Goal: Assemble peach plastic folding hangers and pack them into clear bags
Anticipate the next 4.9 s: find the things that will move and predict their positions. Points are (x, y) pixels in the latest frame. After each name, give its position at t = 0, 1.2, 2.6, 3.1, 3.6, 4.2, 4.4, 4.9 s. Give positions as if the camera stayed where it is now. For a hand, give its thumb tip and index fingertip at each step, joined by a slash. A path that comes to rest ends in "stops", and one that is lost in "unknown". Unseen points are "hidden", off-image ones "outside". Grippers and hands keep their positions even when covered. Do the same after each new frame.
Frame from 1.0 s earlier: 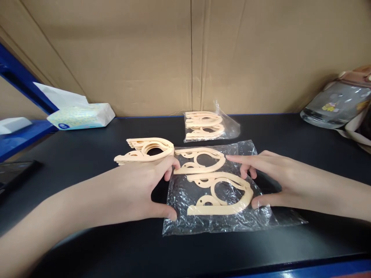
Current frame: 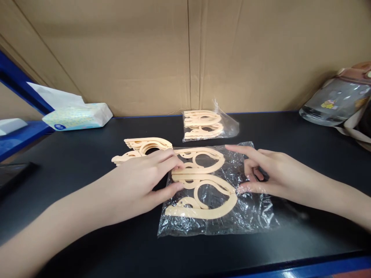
clear plastic bag: (213, 190) (218, 189) (230, 203) stops
peach folding hanger: (199, 161) (201, 162) (205, 176) stops
peach folding hanger: (203, 196) (206, 198) (216, 216) stops
peach folding hanger: (145, 148) (145, 148) (146, 150) (148, 147) (211, 173) (220, 173) (219, 169) (230, 178)
left hand: (181, 187)/(182, 173) (188, 227)/(199, 175) (141, 160)/(142, 131) (142, 154)/(142, 135) (201, 194)/(198, 152) (199, 190)/(201, 147) (198, 184)/(200, 147) (211, 200)/(210, 154)
right hand: (236, 187)/(222, 148) (235, 185)/(224, 139) (247, 163)/(231, 135) (250, 151)/(243, 125) (240, 174)/(241, 176) (241, 170)/(249, 182) (240, 181)/(233, 161) (236, 206)/(225, 151)

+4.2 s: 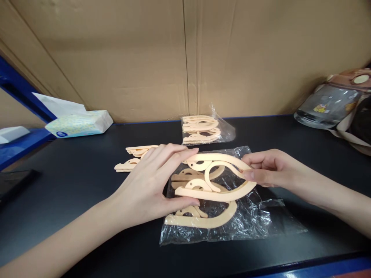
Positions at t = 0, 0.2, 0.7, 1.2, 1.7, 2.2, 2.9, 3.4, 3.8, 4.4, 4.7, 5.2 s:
clear plastic bag: (226, 207) (226, 207) (226, 207) (226, 207) (231, 210) (232, 213) (230, 212) (230, 213) (230, 212) (230, 210) (230, 211) (227, 206)
peach folding hanger: (216, 178) (215, 174) (225, 182) (287, 152) (253, 169) (224, 174) (207, 177) (205, 177) (205, 176) (205, 176) (205, 176) (203, 173)
left hand: (197, 195)/(198, 153) (196, 189)/(197, 153) (209, 204)/(207, 160) (171, 159)/(183, 154) (171, 164)/(188, 165) (174, 166)/(186, 167) (178, 167)/(186, 165) (176, 165)/(186, 165) (176, 166)/(185, 163) (176, 169)/(178, 160) (186, 199)/(170, 196) (183, 189)/(171, 191)
right hand: (237, 175)/(245, 186) (236, 185)/(229, 166) (233, 210)/(220, 157) (286, 158)/(268, 124) (258, 183)/(237, 139) (244, 191)/(237, 129) (229, 182)/(230, 131) (228, 183)/(225, 140) (227, 182)/(224, 143) (227, 182)/(223, 146) stops

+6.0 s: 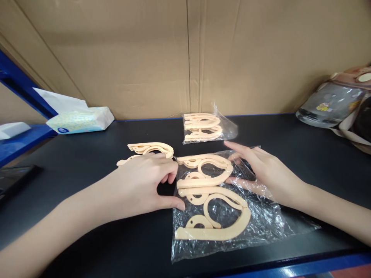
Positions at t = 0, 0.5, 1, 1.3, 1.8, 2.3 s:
peach folding hanger: (148, 151) (148, 155) (157, 150) (213, 175) (222, 177) (222, 177)
left hand: (183, 201)/(164, 183) (139, 165)/(149, 136) (154, 159)/(157, 134) (202, 191)/(204, 156) (206, 199)/(204, 165) (204, 196)/(204, 165)
right hand: (229, 178)/(225, 145) (240, 164)/(231, 136) (252, 149)/(242, 128) (241, 173)/(244, 174) (242, 175)/(252, 185) (244, 176)/(254, 186)

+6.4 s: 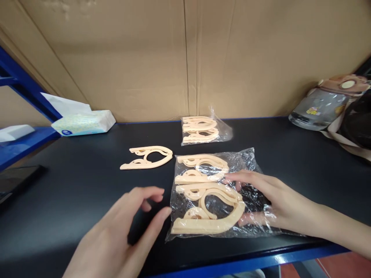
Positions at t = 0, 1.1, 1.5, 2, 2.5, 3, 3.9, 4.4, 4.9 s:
peach folding hanger: (209, 208) (210, 205) (209, 204) (208, 203) (206, 201) (205, 201) (205, 207) stops
peach folding hanger: (148, 158) (148, 158) (148, 158) (148, 158) (148, 158) (148, 158) (150, 155) (152, 141) (206, 169)
right hand: (240, 221)/(223, 181) (246, 209)/(230, 185) (246, 208)/(228, 189) (248, 207)/(229, 192) (242, 209)/(233, 172) (240, 209)/(230, 165) (258, 182)/(241, 170) (266, 169)/(257, 160) (241, 197)/(235, 162)

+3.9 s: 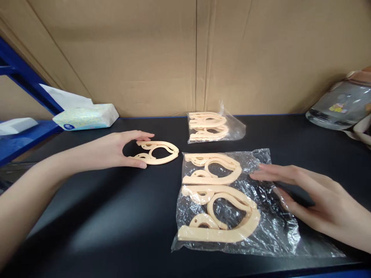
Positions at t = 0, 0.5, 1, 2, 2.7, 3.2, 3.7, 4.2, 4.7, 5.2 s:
peach folding hanger: (155, 153) (157, 138) (229, 178) (285, 183) (290, 186) (249, 186) (228, 188) (218, 186) stops
left hand: (150, 160)/(154, 136) (156, 146)/(154, 121) (222, 200)/(222, 146) (220, 238)/(216, 140) unknown
right hand: (278, 189)/(259, 175) (289, 175)/(279, 164) (263, 209)/(259, 167) (281, 209)/(277, 138) (291, 203)/(273, 147) (273, 206)/(259, 149) (255, 203)/(248, 152) (252, 195)/(248, 148) (246, 193)/(241, 150) (280, 169)/(279, 145)

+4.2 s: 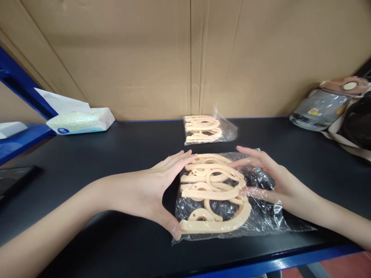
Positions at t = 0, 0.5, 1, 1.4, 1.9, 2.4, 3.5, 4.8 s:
clear plastic bag: (231, 195) (230, 194) (232, 194) (238, 196) (239, 198) (213, 174) (215, 183) (285, 163)
peach folding hanger: (207, 164) (207, 164) (207, 164) (207, 164) (207, 164) (202, 160) (203, 159) (274, 133)
peach folding hanger: (215, 212) (215, 212) (215, 212) (215, 212) (215, 212) hidden (212, 193) (285, 180)
peach folding hanger: (213, 181) (211, 180) (212, 180) (230, 177) (228, 179) (208, 172) (211, 177) (278, 154)
left hand: (181, 238)/(194, 152) (181, 240)/(192, 152) (207, 225)/(207, 153) (258, 235)/(247, 182) (266, 253)/(253, 193) (250, 216)/(263, 213) (247, 248)/(238, 252) (219, 130)/(217, 127)
right hand: (244, 189)/(239, 148) (238, 188)/(233, 149) (268, 166)/(267, 145) (260, 165)/(252, 144) (242, 164)/(232, 140) (233, 182)/(218, 148) (218, 158)/(213, 152) (279, 145)/(267, 137)

